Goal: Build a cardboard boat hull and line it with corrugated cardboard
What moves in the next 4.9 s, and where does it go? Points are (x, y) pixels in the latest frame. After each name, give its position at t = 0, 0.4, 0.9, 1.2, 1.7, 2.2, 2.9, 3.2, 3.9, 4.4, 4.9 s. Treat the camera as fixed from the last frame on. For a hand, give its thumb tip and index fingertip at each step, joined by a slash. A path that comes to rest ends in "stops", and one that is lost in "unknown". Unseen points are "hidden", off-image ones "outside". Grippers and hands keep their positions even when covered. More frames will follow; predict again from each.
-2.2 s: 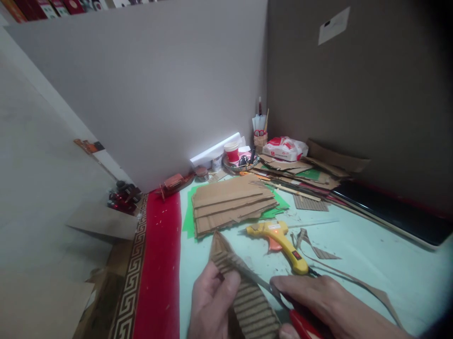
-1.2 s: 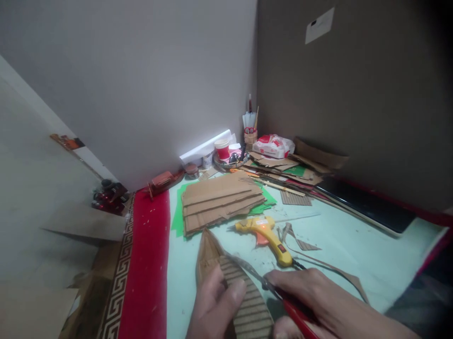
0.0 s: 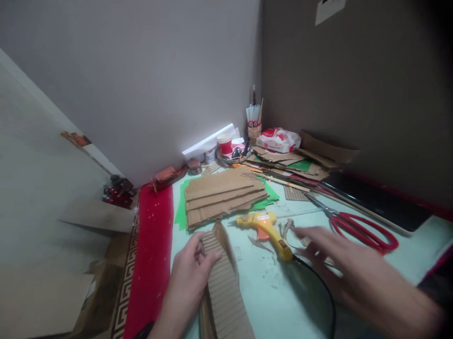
cardboard boat hull: (222, 287) (219, 289) (226, 286) (231, 290) (233, 295) (236, 300) (243, 304) (245, 302) (249, 309) (250, 337) (228, 316)
corrugated cardboard liner: (226, 293) (222, 291) (225, 287) (227, 290) (227, 294) (230, 298) (231, 297) (234, 297) (237, 303) (233, 328) (213, 323)
left hand: (220, 246)/(215, 245) (213, 239)/(223, 243) (220, 243)/(224, 246) (220, 241)/(220, 230) (222, 243)/(226, 242) (224, 246)/(224, 247) (225, 241)/(230, 240) (227, 243)/(229, 239) (231, 250)/(233, 252) (237, 249)/(245, 247) (221, 242)/(226, 250)
right hand: (314, 252)/(294, 236) (236, 269)/(223, 255) (237, 244)/(234, 250) (237, 243)/(233, 248) (231, 242)/(230, 243) (233, 240)/(236, 248) (229, 240)/(236, 250) (231, 239)/(237, 247) (232, 242)/(229, 249) (229, 242)/(228, 249) outside

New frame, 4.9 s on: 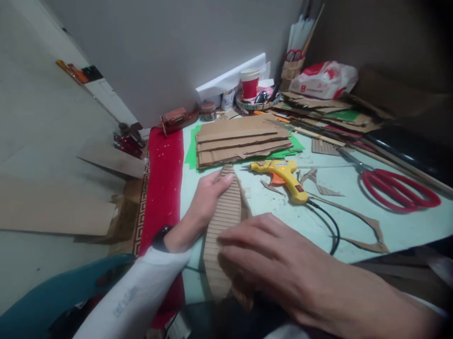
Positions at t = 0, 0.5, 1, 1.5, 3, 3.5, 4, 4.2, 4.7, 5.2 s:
cardboard boat hull: (235, 231) (238, 233) (242, 232) (242, 233) (241, 228) (242, 223) (260, 219) (255, 219) (255, 220) (258, 224)
corrugated cardboard liner: (222, 231) (228, 235) (240, 236) (241, 234) (241, 224) (243, 220) (260, 218) (255, 218) (255, 219) (258, 223)
left hand: (235, 173)/(239, 182) (237, 177)/(240, 184) (237, 178)/(241, 184) (239, 178)/(243, 186) (236, 175)/(244, 186) (236, 176)/(245, 187) (243, 184)/(253, 192) (246, 187)/(249, 195) (253, 191)/(258, 195) unknown
right hand: (253, 273)/(223, 262) (251, 288)/(232, 289) (276, 289)/(255, 291) (268, 285)/(249, 273) unknown

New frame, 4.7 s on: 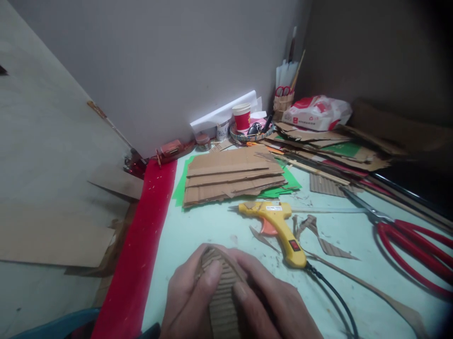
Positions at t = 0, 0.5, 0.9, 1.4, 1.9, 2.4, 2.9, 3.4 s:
cardboard boat hull: (223, 310) (226, 320) (226, 322) (225, 322) (217, 314) (218, 317) (221, 331) (218, 324)
corrugated cardboard liner: (223, 307) (225, 318) (225, 320) (228, 321) (219, 311) (216, 315) (220, 328) (218, 321)
right hand: (238, 284)/(224, 253) (233, 281)/(216, 260) (236, 285)/(220, 250) (230, 286)/(228, 242) (225, 284)/(214, 248) (227, 301)/(219, 245) (271, 268)/(236, 242) (251, 249)/(227, 239)

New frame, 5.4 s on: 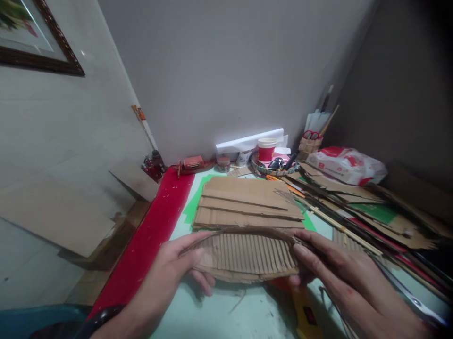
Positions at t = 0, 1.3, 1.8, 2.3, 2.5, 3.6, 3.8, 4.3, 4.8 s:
cardboard boat hull: (245, 258) (238, 269) (237, 273) (236, 272) (237, 277) (278, 317) (279, 318) (256, 310) (231, 237)
corrugated cardboard liner: (245, 254) (238, 265) (237, 267) (237, 266) (239, 269) (277, 315) (278, 315) (260, 310) (232, 235)
left hand: (209, 248)/(210, 234) (216, 264)/(213, 244) (221, 267)/(209, 245) (225, 268)/(214, 248) (225, 263)/(219, 252) (279, 289)/(271, 256) (278, 292)/(271, 258) (255, 258)/(269, 264) (214, 228)/(219, 223)

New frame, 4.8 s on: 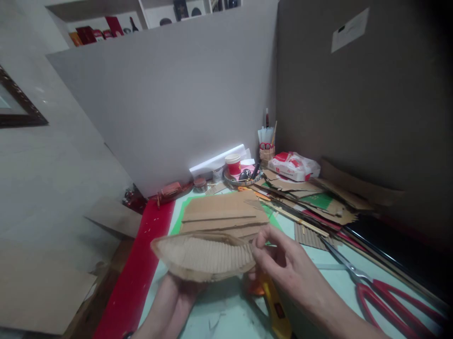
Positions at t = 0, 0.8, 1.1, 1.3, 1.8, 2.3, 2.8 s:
cardboard boat hull: (205, 258) (236, 308) (244, 338) (237, 337) (223, 317) (235, 336) outside
corrugated cardboard liner: (207, 256) (237, 304) (241, 334) (234, 334) (221, 317) (234, 336) outside
left hand: (193, 253)/(197, 247) (202, 264)/(212, 258) (246, 322)/(244, 290) (243, 311)/(237, 278) (225, 279)/(224, 260) (235, 289)/(238, 273) (241, 294)/(241, 296)
right hand: (251, 248)/(260, 250) (261, 241)/(260, 242) (244, 260)/(245, 264) (239, 263)/(241, 265) (233, 292)/(246, 302) (241, 280)/(228, 276) (243, 285)/(240, 298)

